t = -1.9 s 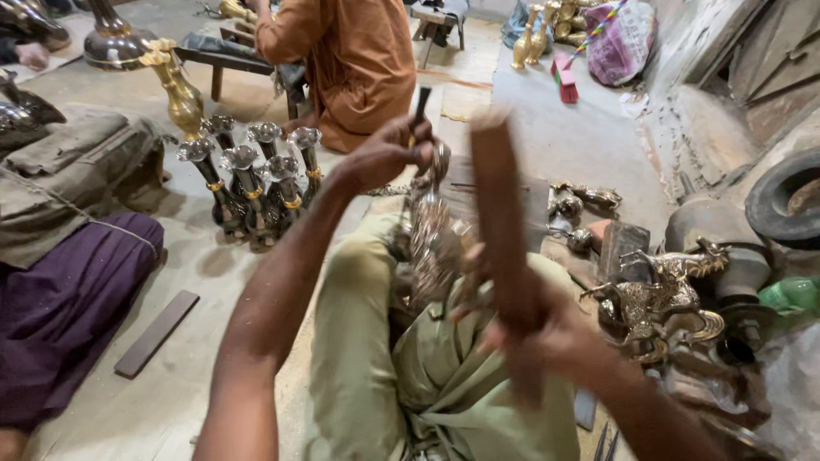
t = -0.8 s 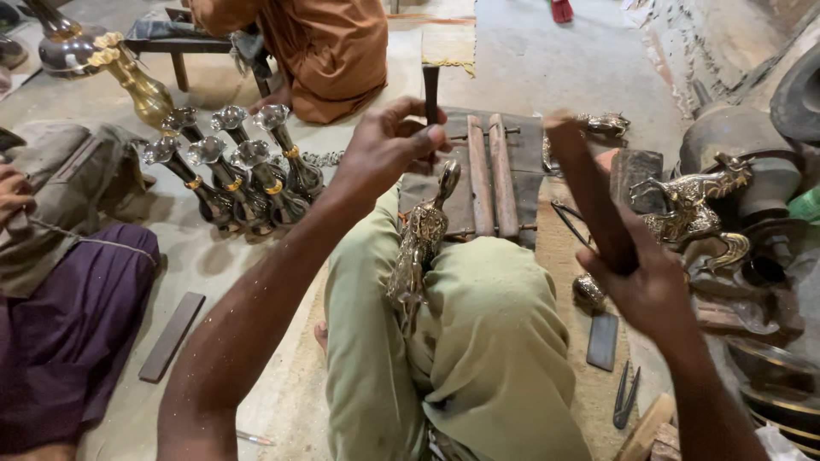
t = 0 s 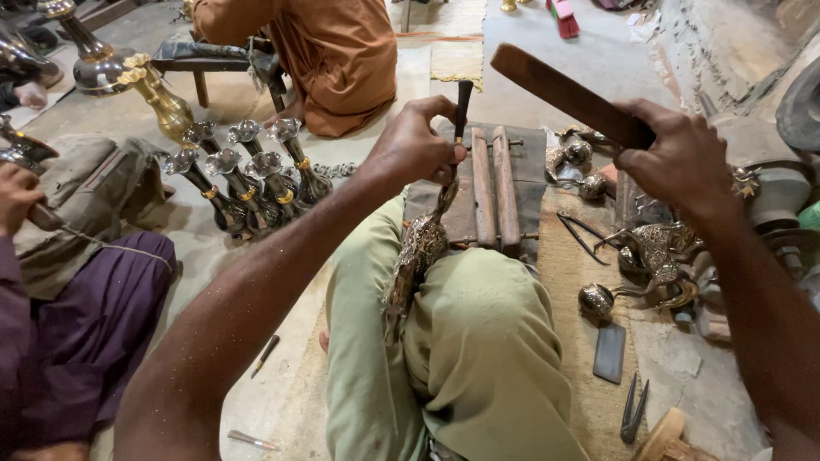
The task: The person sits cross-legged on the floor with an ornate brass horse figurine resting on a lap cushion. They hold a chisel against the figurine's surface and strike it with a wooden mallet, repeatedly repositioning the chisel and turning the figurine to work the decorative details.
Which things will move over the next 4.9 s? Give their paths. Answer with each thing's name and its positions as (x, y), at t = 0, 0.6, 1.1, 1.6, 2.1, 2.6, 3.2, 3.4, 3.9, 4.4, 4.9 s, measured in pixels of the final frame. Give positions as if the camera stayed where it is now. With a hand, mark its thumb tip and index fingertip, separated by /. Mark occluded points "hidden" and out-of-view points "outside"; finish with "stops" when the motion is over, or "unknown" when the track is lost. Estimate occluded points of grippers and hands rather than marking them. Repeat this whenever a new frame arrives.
dark metal chisel: (460, 122) (467, 121) (484, 134) (483, 135) (494, 139) (492, 143) (495, 151) (501, 156) (481, 155) (481, 158) (485, 164)
wooden mallet stick: (574, 99) (595, 73) (635, 64) (640, 58) (639, 113) (608, 103) (608, 123) (607, 131) (599, 125) (649, 123) (717, 118)
left hand: (465, 150)/(463, 119) (467, 153)/(465, 123) (470, 159)/(488, 120) (474, 164)/(483, 125) (467, 159)/(499, 119) (469, 165)/(494, 126) (473, 169)/(500, 136) (477, 170)/(506, 139) (465, 178)/(482, 142) (466, 182)/(481, 139) (468, 182)/(483, 148)
right hand: (620, 152)/(618, 111) (646, 121)/(640, 76) (636, 131)/(644, 88) (644, 130)/(646, 98) (647, 149)/(651, 109) (660, 150)/(667, 112) (651, 173)/(664, 132) (660, 190)/(676, 144) (656, 167)/(681, 131) (677, 180)/(704, 162) (694, 181)/(709, 162)

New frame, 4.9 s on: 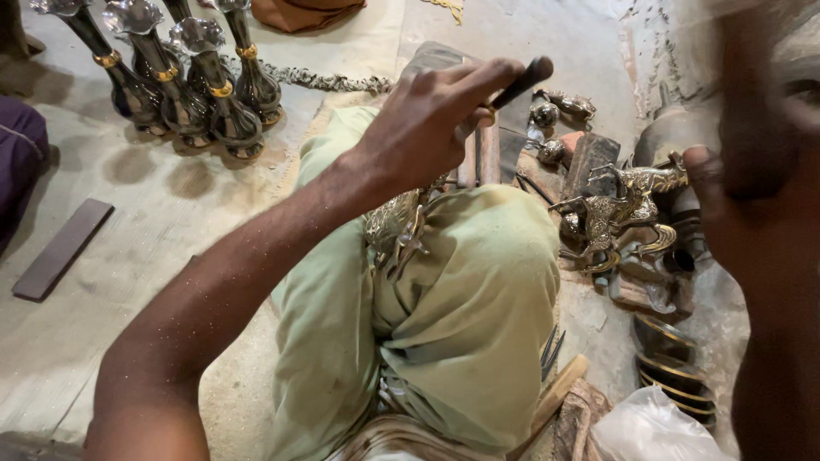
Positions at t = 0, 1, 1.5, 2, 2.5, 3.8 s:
dark metal chisel: (512, 91) (514, 124) (505, 128) (511, 146) hidden (482, 149)
wooden mallet stick: (750, 96) (666, 155) (646, 161) (622, 162) (608, 171) (706, 219)
left hand: (485, 109)/(518, 70) (466, 119)/(522, 105) (484, 137)/(503, 112) (457, 126)/(510, 123) (452, 139)/(488, 128) (442, 144)/(478, 130)
right hand: (702, 157)/(724, 140) (685, 185)/(704, 161) (697, 188)/(712, 166) (715, 188)/(713, 159) (697, 186)/(703, 169) (688, 197)/(691, 195)

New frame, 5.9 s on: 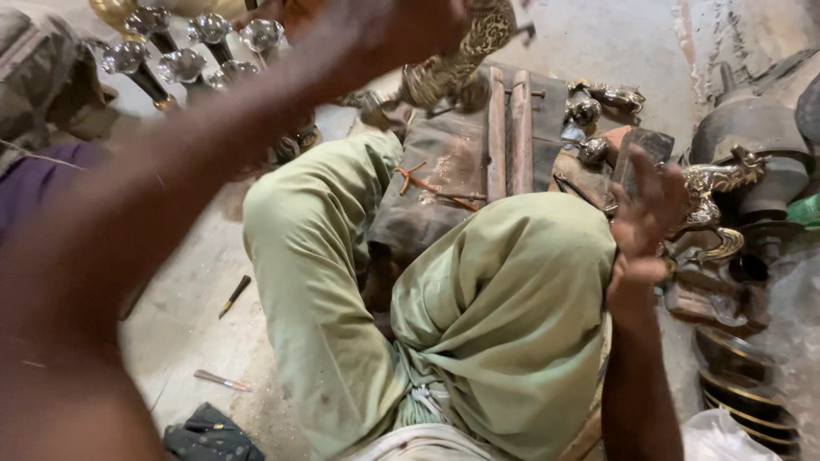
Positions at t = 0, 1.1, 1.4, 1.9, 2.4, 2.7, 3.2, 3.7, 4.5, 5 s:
dark metal chisel: hidden (340, 211) (365, 184) (439, 174) (434, 184) (436, 183) (422, 185) (415, 202) (417, 222) (416, 198)
wooden mallet stick: hidden hidden hidden (631, 217) (589, 120) (675, 52) (541, 109) (537, 117) (627, 81) (536, 117)
right hand: (663, 273)/(682, 154) (515, 272)/(507, 227) (499, 293)/(501, 249) (573, 281)/(603, 239) (654, 154)/(662, 103) (656, 120)/(648, 86) (624, 114)/(612, 87) (604, 122)/(587, 108) (609, 139)/(597, 129) (635, 117)/(625, 86)

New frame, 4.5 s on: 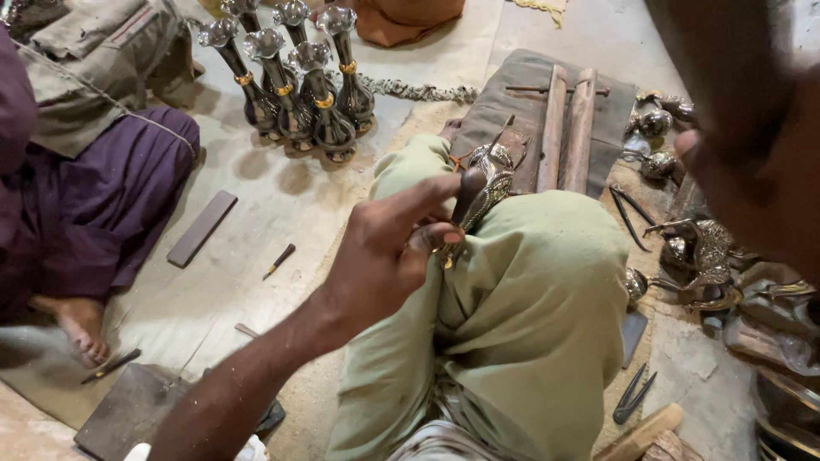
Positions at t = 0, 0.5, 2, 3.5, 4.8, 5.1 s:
dark metal chisel: (464, 202) (466, 175) (469, 198) (467, 196) (465, 169) (488, 172)
wooden mallet stick: (724, 70) (608, 107) (606, 128) (791, 85) (675, 70) (662, 92)
left hand: (416, 234)/(464, 181) (440, 201)/(460, 135) (428, 228)/(469, 165) (426, 228)/(467, 163) (460, 202)/(465, 140) (481, 202)/(495, 139)
right hand: (693, 137)/(679, 124) (729, 113)/(721, 74) (728, 121)/(702, 97) (708, 118)/(717, 114) (734, 102)/(746, 88) (751, 98)/(764, 76)

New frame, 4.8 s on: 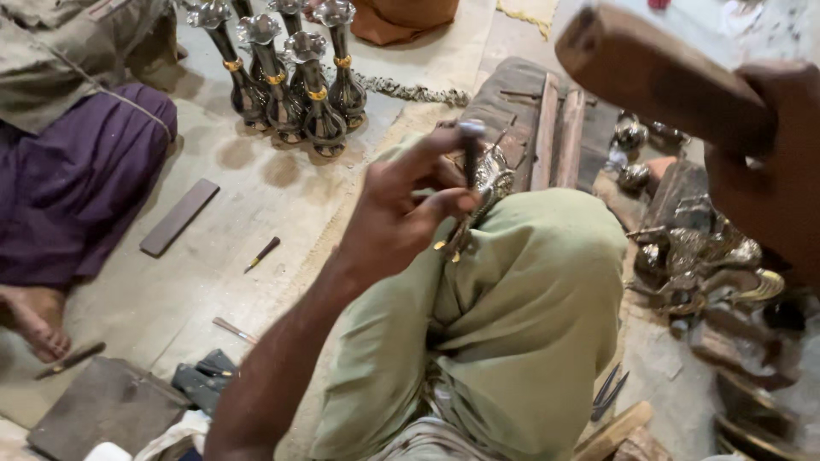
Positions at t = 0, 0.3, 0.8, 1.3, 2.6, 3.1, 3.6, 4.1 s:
dark metal chisel: (470, 164) (494, 167) (493, 175) (494, 165) (481, 171) (481, 179) (485, 186) (452, 122)
wooden mallet stick: (666, 83) (653, 104) (664, 81) (677, 58) hidden hidden hidden (673, 85)
left hand: (463, 196)/(473, 135) (484, 197)/(505, 134) (485, 202)/(500, 151) (487, 193)/(492, 139) (477, 204)/(485, 145) (469, 207)/(486, 149) (474, 213)/(492, 151) (470, 165)/(463, 110)
right hand: (718, 116)/(730, 104) (733, 114)/(747, 94) (760, 74)/(777, 42) (762, 66)/(783, 31) (735, 82)/(760, 37) (728, 92)/(752, 46) (729, 111)/(755, 63) (710, 154)/(739, 102)

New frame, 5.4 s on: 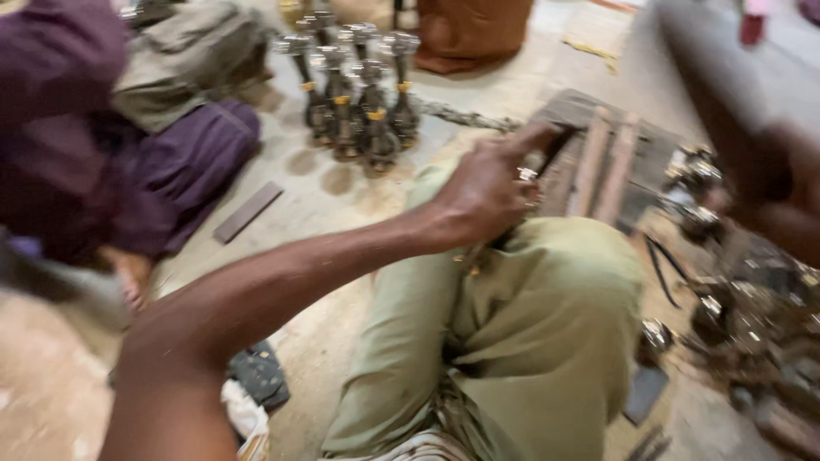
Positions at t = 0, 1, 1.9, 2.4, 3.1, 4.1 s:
dark metal chisel: (551, 154) (560, 169) (548, 178) (546, 178) (545, 176) (550, 183)
wooden mallet stick: (717, 102) (672, 140) (724, 147) (671, 166) (678, 168) (723, 150)
left hand: (528, 185)/(555, 124) (536, 194)/(574, 124) (523, 203)/(557, 150) (525, 203)/(556, 151) (526, 203)/(552, 154) (517, 206)/(548, 166)
right hand: (710, 198)/(721, 163) (679, 216)/(700, 191) (708, 224)/(731, 197) (701, 217)/(714, 177) (704, 227)/(721, 192) (697, 230)/(710, 187)

